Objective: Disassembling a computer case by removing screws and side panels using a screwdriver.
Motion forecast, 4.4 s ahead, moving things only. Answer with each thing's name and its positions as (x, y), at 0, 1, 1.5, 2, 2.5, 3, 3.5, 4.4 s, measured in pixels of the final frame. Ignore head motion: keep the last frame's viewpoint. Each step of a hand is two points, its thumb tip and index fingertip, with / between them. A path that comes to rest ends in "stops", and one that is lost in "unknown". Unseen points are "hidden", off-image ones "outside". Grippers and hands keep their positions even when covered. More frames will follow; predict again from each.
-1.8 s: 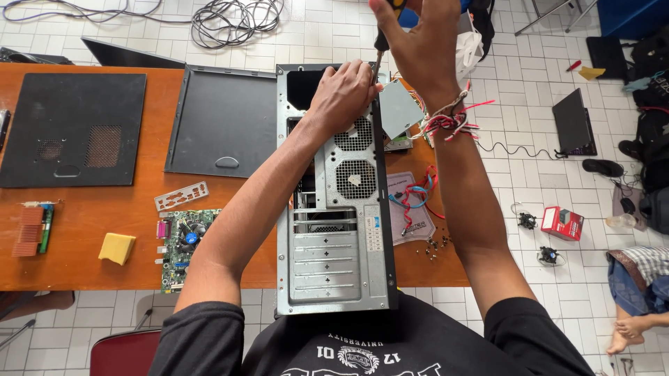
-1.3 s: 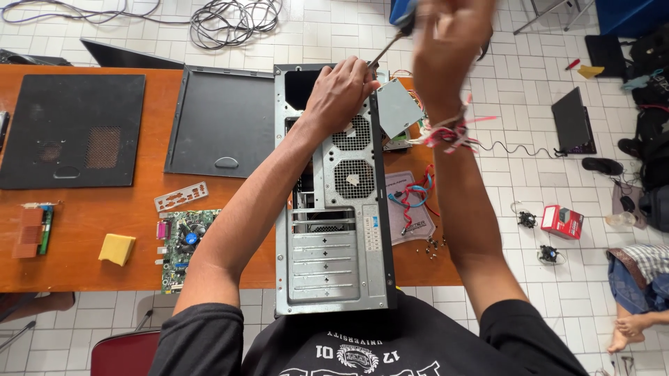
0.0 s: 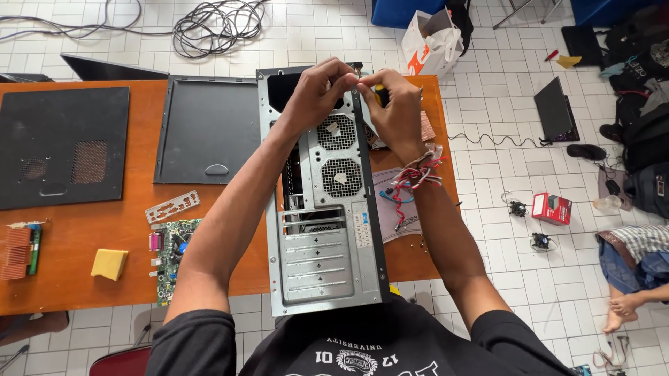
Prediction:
black and yellow screwdriver: (380, 94) (434, 240) (434, 239) (432, 240) (432, 241) (437, 237) (454, 223) (457, 261)
left hand: (358, 77)/(353, 86) (383, 124)/(367, 120) (382, 124)/(368, 120) (380, 126)/(367, 121) (382, 128)/(369, 122) (379, 128)/(367, 121) (384, 218)/(388, 203) (377, 243)/(381, 210)
right hand: (357, 84)/(363, 84) (427, 237)/(428, 238) (429, 237)/(429, 236) (427, 238)/(429, 239) (426, 239)/(429, 241) (431, 234)/(432, 236) (449, 219)/(463, 200) (463, 255)/(503, 227)

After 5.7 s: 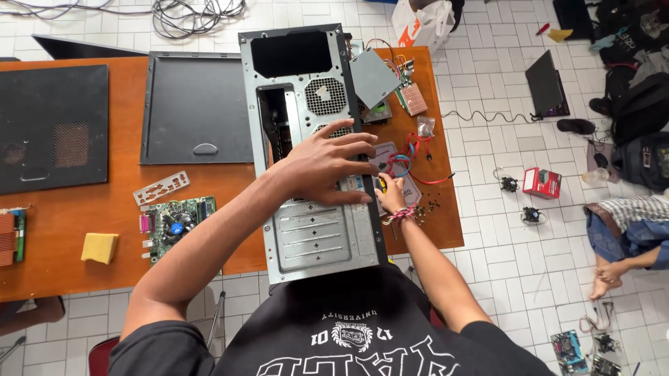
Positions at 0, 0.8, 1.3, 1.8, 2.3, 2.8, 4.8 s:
black and yellow screwdriver: (383, 185) (383, 189) hidden hidden hidden hidden (387, 242)
grey metal computer case: (311, 159) (311, 157) (309, 158) (309, 158) (308, 158) (309, 158) (310, 282)
left hand: (370, 203)/(372, 177) (369, 206)/(381, 171) (344, 124)/(330, 82) (344, 128)/(328, 89) (344, 128)/(328, 89) (345, 129)/(329, 90) (354, 92)/(348, 61)
right hand: (375, 190)/(379, 174) (376, 189)/(386, 173) (347, 144)/(349, 122) (348, 142)/(343, 141) (352, 142)/(353, 147) (354, 145)/(364, 147) unknown

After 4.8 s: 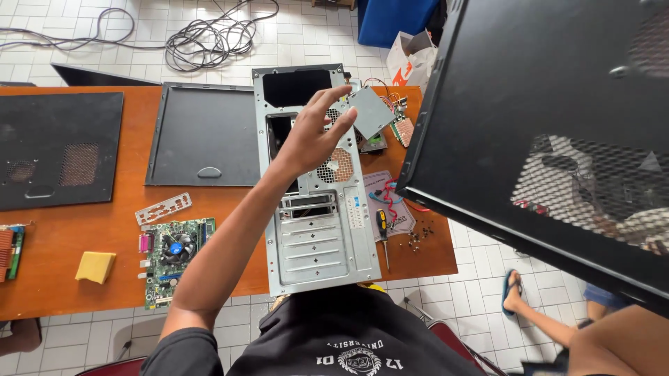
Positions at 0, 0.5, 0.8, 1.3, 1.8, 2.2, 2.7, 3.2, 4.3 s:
black vented side panel: hidden (515, 121) (378, 88) (310, 122) (303, 126) (274, 125) (277, 81) (276, 117) (268, 102)
left hand: (358, 112)/(353, 86) (361, 73)/(367, 61) (244, 134)/(244, 115) (200, 185)/(200, 180) (185, 181)/(181, 173) (138, 187)/(134, 158) (221, 221)/(185, 177) (201, 186)/(160, 152) (173, 258)/(180, 173)

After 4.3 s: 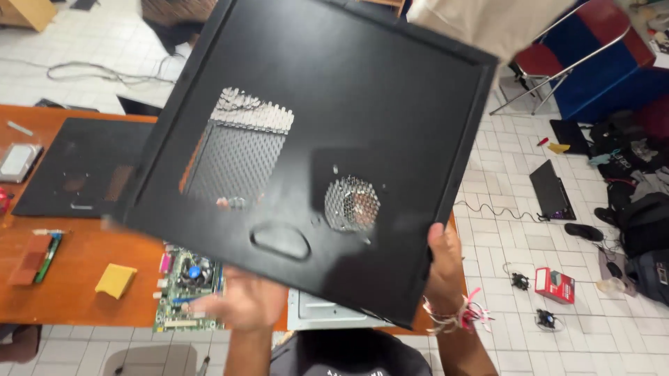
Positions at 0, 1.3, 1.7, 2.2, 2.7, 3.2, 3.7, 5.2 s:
grey metal computer case: (326, 311) (337, 220) (336, 217) (339, 218) (338, 215) (343, 219) (310, 216) (321, 227)
black vented side panel: (314, 151) (146, 145) (200, 149) (232, 149) (239, 157) (240, 166) stops
left hand: (206, 280)/(223, 202) (170, 216)/(143, 196) (205, 199)/(195, 190) (242, 199)/(217, 197) (243, 208)/(237, 209) (248, 203)/(237, 201) (293, 210)/(268, 188) (238, 223)/(238, 207)
right hand: (436, 224)/(412, 217) (375, 226)/(370, 242) (376, 224)/(368, 238) (379, 229)/(371, 245) (378, 226)/(362, 238) (378, 229)/(370, 232) (360, 228)/(343, 228) (398, 246)/(408, 249)

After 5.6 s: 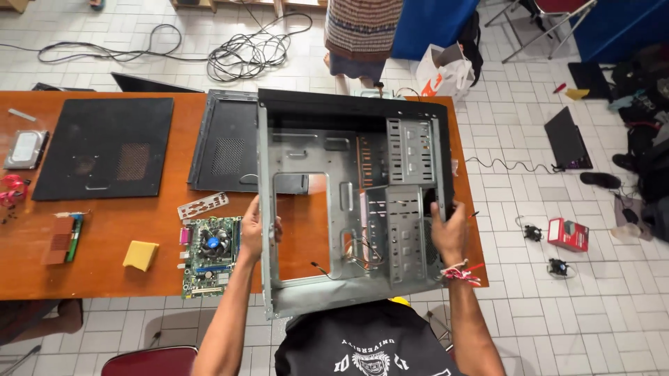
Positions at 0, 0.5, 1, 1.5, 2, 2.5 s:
grey metal computer case: (353, 201) (357, 208) (351, 223) (334, 251) (339, 264) (345, 253)
left hand: (266, 208)/(265, 191) (279, 210)/(280, 212) (277, 228)/(277, 234) (270, 260)/(274, 266) (276, 276)/(283, 285) (281, 253)/(282, 263)
right hand: (431, 203)/(447, 205) (437, 216)/(455, 216) (425, 229)/(443, 227) (409, 238)/(426, 234) (407, 245)/(423, 237) (411, 247)/(429, 244)

